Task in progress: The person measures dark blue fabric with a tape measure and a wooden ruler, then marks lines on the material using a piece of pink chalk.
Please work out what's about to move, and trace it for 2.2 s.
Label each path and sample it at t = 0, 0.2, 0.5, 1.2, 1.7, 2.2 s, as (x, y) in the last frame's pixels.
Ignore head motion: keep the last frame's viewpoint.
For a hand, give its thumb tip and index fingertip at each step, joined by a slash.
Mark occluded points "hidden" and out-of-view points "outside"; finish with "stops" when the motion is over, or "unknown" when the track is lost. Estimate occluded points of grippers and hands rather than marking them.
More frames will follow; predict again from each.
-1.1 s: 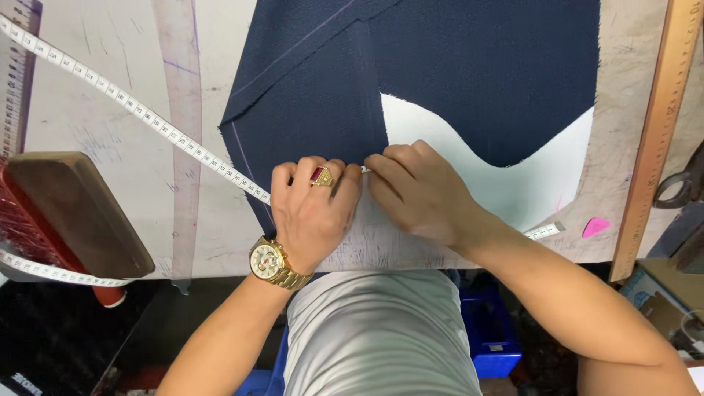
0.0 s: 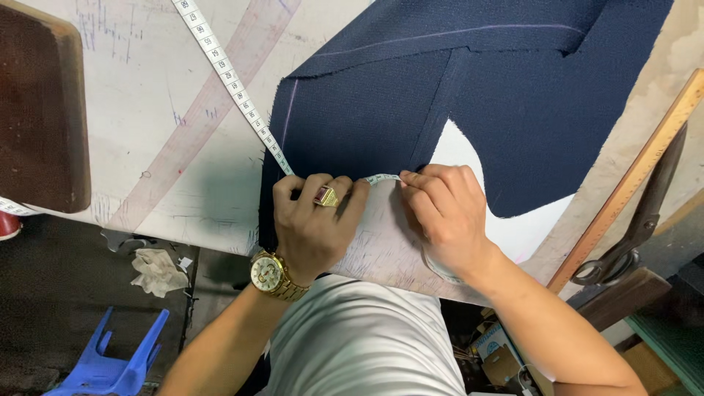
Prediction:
white tape measure: (380, 177) (380, 176) (382, 177) (373, 180) (344, 190) (346, 189)
left hand: (357, 187)/(365, 188) (357, 185)/(366, 187) (354, 181)/(367, 185) (355, 187)/(362, 185) (321, 201)/(320, 198) (325, 216)/(335, 203)
right hand: (400, 182)/(407, 194) (401, 182)/(407, 193) (405, 184)/(405, 191) (386, 191)/(392, 194) (367, 194)/(376, 194) (370, 185)/(374, 192)

